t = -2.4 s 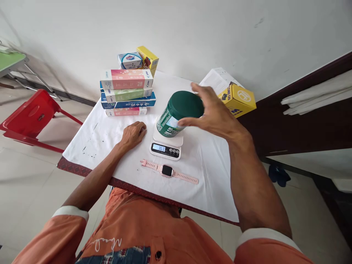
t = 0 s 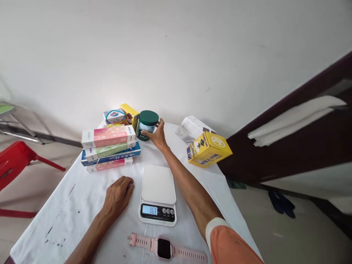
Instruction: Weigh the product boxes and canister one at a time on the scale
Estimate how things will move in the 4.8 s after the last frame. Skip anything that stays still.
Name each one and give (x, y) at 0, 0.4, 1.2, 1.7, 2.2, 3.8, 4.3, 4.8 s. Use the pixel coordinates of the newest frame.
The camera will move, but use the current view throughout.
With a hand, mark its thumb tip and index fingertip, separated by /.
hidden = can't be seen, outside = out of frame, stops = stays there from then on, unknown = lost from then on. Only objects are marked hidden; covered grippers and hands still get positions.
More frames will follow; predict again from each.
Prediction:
yellow COME ON water box: (208, 150) (208, 150) (199, 168) (166, 175) (169, 168) (152, 140) stops

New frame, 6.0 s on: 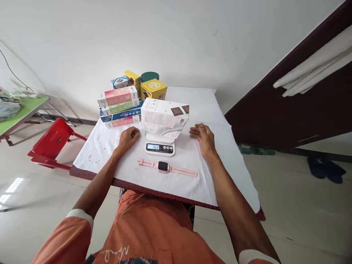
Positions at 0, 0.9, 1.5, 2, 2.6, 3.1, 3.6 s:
yellow COME ON water box: (153, 91) (153, 91) (153, 91) (153, 91) (152, 92) (167, 87) (163, 114)
white product box: (164, 120) (165, 117) (123, 109) (120, 119) stops
left hand: (139, 134)/(139, 133) (153, 121)/(155, 100) (113, 122)/(107, 106) (112, 128)/(104, 117) (119, 129)/(108, 119) (121, 132)/(108, 118) (110, 128)/(105, 117)
right hand: (200, 122)/(196, 124) (194, 126)/(193, 130) (192, 127)/(193, 130) (190, 128)/(193, 130) (143, 93)/(162, 78) (166, 87)/(181, 75) (168, 120)/(176, 97)

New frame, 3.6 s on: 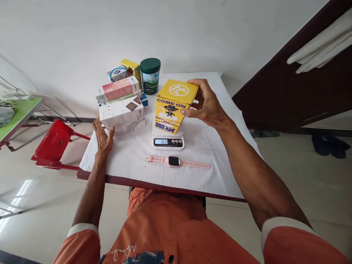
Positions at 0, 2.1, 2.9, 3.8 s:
green canister: (150, 76) (150, 76) (150, 76) (175, 93)
yellow COME ON water box: (174, 107) (215, 54) (213, 60) (213, 60)
right hand: (179, 113)/(185, 86) (203, 63)/(227, 50) (149, 72)/(169, 48) (170, 92)/(180, 67)

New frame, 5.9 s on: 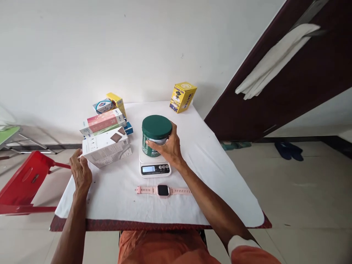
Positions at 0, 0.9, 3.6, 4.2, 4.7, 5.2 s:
green canister: (156, 136) hidden (163, 102) stops
white product box: (106, 147) (106, 147) (106, 147) (162, 136) (184, 109) (180, 111)
left hand: (82, 159)/(83, 149) (85, 155)/(85, 149) (87, 156)/(87, 149) (89, 155)/(88, 150) stops

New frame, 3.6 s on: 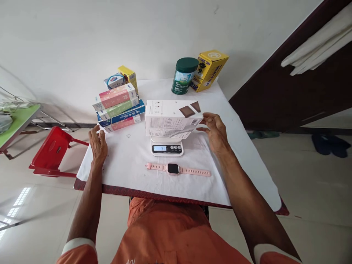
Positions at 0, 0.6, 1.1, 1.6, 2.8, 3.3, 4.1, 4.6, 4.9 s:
white product box: (172, 120) (178, 113) (207, 83) (201, 81) stops
yellow chocolate snack box: (128, 77) (128, 77) (128, 77) (128, 77) (157, 69) (167, 115) (168, 116) (164, 117) (187, 96)
right hand: (202, 119)/(200, 116) (192, 116)/(197, 102) (214, 87)/(224, 75) (216, 70)/(241, 49) (160, 73)/(165, 64) (173, 116)/(174, 105) (194, 118)/(192, 124) (165, 124)/(171, 114) (186, 106)/(194, 96)

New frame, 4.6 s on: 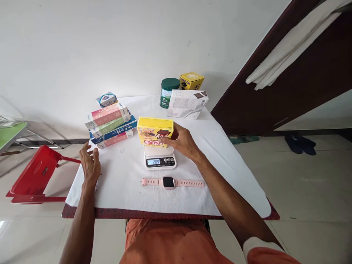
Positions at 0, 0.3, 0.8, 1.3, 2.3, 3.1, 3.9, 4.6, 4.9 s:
yellow chocolate snack box: (155, 132) (174, 114) (192, 112) (190, 109) stops
pink toothpaste box: (105, 116) (105, 116) (105, 116) (105, 116) (120, 112) (157, 142) (154, 141) (191, 126) (191, 125)
right hand: (156, 140)/(161, 130) (173, 123)/(179, 113) (193, 114)/(198, 109) (190, 116)/(205, 109) (129, 119)/(124, 108) (180, 122)/(181, 127) (153, 146)/(151, 138) (190, 130)/(188, 125) (180, 126)/(178, 123)

